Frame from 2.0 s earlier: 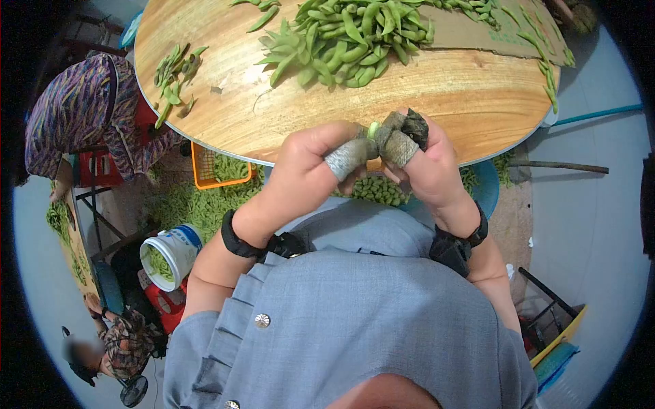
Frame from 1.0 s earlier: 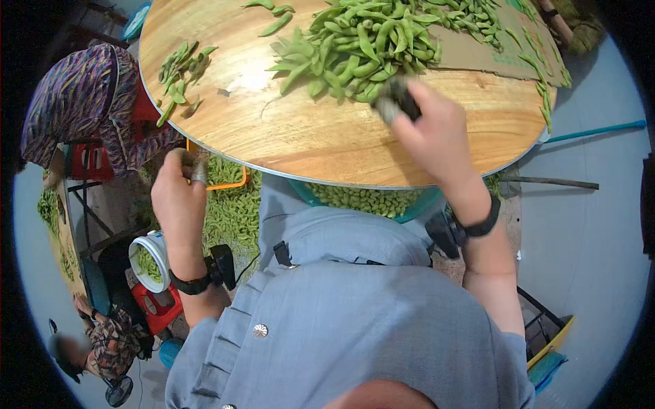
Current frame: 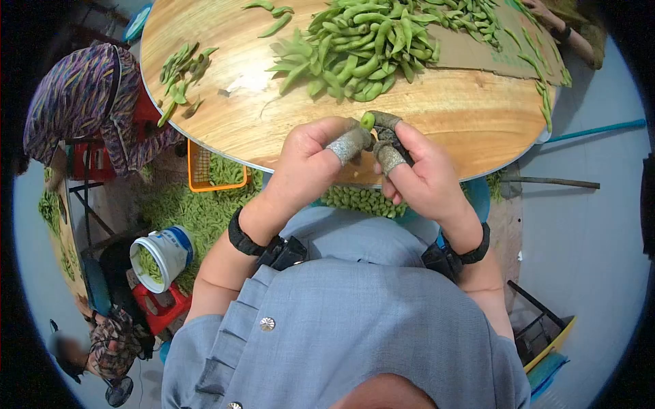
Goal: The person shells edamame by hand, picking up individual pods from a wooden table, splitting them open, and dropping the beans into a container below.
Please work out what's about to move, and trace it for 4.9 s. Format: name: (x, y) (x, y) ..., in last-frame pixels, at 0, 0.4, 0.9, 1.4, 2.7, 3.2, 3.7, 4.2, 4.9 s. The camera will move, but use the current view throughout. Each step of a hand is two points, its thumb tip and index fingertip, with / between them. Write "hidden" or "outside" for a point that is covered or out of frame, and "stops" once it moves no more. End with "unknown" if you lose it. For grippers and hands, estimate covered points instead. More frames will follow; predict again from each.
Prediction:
small black-wrapped blade: (395, 145) (395, 154) (398, 164) (409, 150) (381, 202) (377, 190) (393, 160) (394, 157) (430, 220)
green edamame pod: (367, 122) (371, 140) (371, 147) (378, 161) (277, 161) (259, 160) (242, 160) stops
green edamame pod: hidden hidden hidden hidden hidden hidden (351, 166) (364, 138) (373, 153)
left hand: (356, 144)/(370, 140) (361, 157)/(361, 148) (351, 160)/(354, 155) (361, 185)/(365, 172) (263, 193)/(272, 156) (279, 86)/(277, 68) (340, 156)/(349, 157) (355, 159)/(361, 154) (345, 169)/(363, 167)
right hand: (392, 161)/(373, 125) (392, 169)/(370, 130) (387, 175)/(369, 146) (392, 156)/(383, 155) (382, 208)/(379, 190) (372, 202)/(366, 186) (374, 165)/(369, 149) (392, 175)/(370, 144) (396, 171)/(369, 147)

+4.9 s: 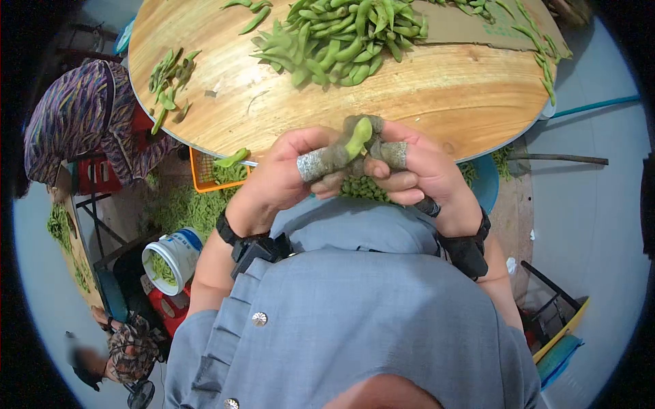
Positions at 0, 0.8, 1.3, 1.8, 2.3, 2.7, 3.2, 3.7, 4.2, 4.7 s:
small black-wrapped blade: (426, 206) (397, 135) (419, 153) (405, 128) (410, 144) (395, 175) (412, 23) (387, 125) (388, 133) (390, 144)
green edamame pod: (358, 138) (371, 147) (376, 157) (371, 152) (383, 182) (305, 107) (179, 149) hidden hidden hidden
green edamame pod: hidden hidden hidden hidden hidden hidden hidden (333, 93) (355, 122) (353, 139)
left hand: (329, 157)/(350, 153) (354, 171)/(361, 168) (356, 169)/(362, 168) (365, 156)/(375, 163) (358, 157)/(364, 165) (290, 101)/(283, 91) (170, 156)/(148, 138) (332, 118)/(345, 108) (342, 141)/(347, 126) (349, 153)/(350, 132)
right hand: (385, 155)/(354, 132) (376, 152)/(371, 135) (395, 161)/(394, 144) (380, 139)/(372, 140) (381, 156)/(378, 139) (387, 184)/(383, 169) (393, 23)/(406, 29) (370, 143)/(361, 127) (387, 151)/(361, 114) (382, 151)/(360, 133)

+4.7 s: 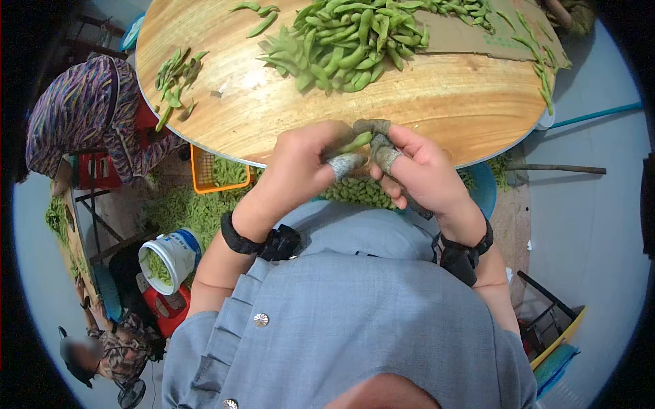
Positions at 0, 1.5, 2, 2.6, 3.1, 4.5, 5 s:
small black-wrapped blade: (389, 148) (388, 148) (393, 136) (377, 186) (409, 66) (394, 149) (395, 162)
green edamame pod: (354, 143) (364, 147) (366, 153) (193, 154) hidden hidden hidden
green edamame pod: hidden hidden hidden hidden (379, 55) (371, 140) (369, 147)
left hand: (349, 156)/(351, 136) (348, 163)/(358, 142) (336, 167)/(357, 140) (186, 166)/(184, 153) (300, 127)/(309, 106) (340, 154)/(350, 138) (352, 148)/(364, 169)
right hand: (381, 155)/(360, 137) (376, 168)/(383, 154) (379, 155)/(391, 139) (377, 191)/(381, 177) (386, 76)/(401, 76) (385, 158)/(364, 143) (398, 171)/(374, 153)

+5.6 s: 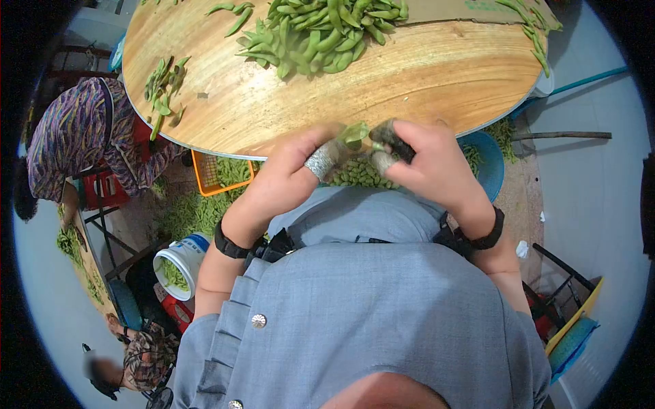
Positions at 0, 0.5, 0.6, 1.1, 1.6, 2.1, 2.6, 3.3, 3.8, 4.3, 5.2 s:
small black-wrapped blade: (399, 145) (390, 112) (376, 124) (379, 130) (376, 130) (381, 126) (372, 129) (344, 5) (379, 93) (375, 110) (386, 126)
green edamame pod: (356, 135) (339, 105) (344, 115) (344, 114) (355, 125) (352, 116) (302, 98) hidden hidden hidden hidden
green edamame pod: hidden hidden hidden hidden hidden hidden hidden hidden (337, 80) (347, 105) (353, 121)
left hand: (342, 154)/(354, 147) (338, 121)/(347, 106) (338, 121)/(348, 106) (339, 141)/(350, 142) (340, 147)/(348, 141) (337, 138)/(343, 132) (286, 130)/(294, 95) (230, 141)/(217, 120) (327, 108)/(336, 92) (329, 135)/(333, 117) (335, 122)/(351, 119)
right hand: (387, 155)/(396, 139) (367, 126)/(367, 119) (361, 135)/(365, 121) (383, 148)/(353, 114) (375, 140)/(344, 113) (373, 137)/(354, 128) (370, 138)/(367, 121) (331, 16)/(352, 15) (374, 102)/(359, 97) (375, 122)/(346, 91) (384, 139)/(358, 114)

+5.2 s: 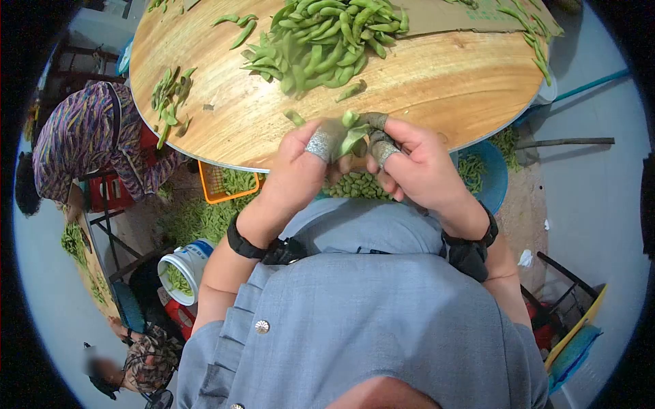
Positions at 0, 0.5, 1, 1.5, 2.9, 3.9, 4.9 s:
small black-wrapped blade: (385, 141) (395, 148) (386, 153) hidden (368, 138) (375, 141) (375, 168)
green edamame pod: (353, 136) (357, 153) (352, 153) (219, 176) hidden hidden hidden
short green edamame pod: (296, 119) (296, 119) (296, 119) (295, 119) (340, 135) (351, 132) (349, 166)
left hand: (336, 137)/(351, 134) (334, 171)/(351, 151) (341, 175)/(346, 148) (224, 194)/(222, 174) (333, 159)/(343, 144) (337, 145)/(347, 148) (330, 184)/(348, 150)
right hand: (383, 154)/(358, 129) (383, 163)/(387, 142) (365, 171)/(359, 161) (293, 134)/(306, 120) (372, 157)/(347, 137) (375, 157)/(350, 131) (366, 180)/(361, 165)

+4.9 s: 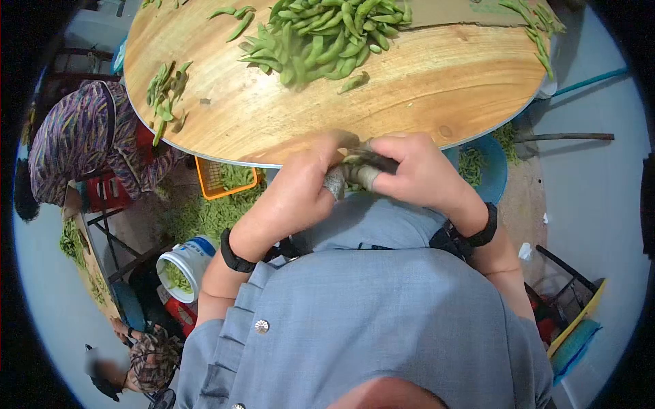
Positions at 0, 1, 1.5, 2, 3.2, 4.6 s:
small black-wrapped blade: (380, 162) (385, 85) (392, 93) (433, 93) (380, 113) (390, 138)
blemished edamame pod: (353, 82) (349, 79) (358, 91) (399, 131) (356, 102) (356, 119)
left hand: (333, 179)/(352, 143) (328, 100)/(341, 83) (348, 107)/(352, 84) (376, 143)/(389, 138) (337, 132)/(347, 111) (338, 134)/(352, 117)
right hand: (371, 174)/(365, 159) (382, 93)/(383, 81) (379, 105)/(383, 91) (412, 103)/(406, 92) (381, 133)/(358, 108) (381, 151)/(360, 126)

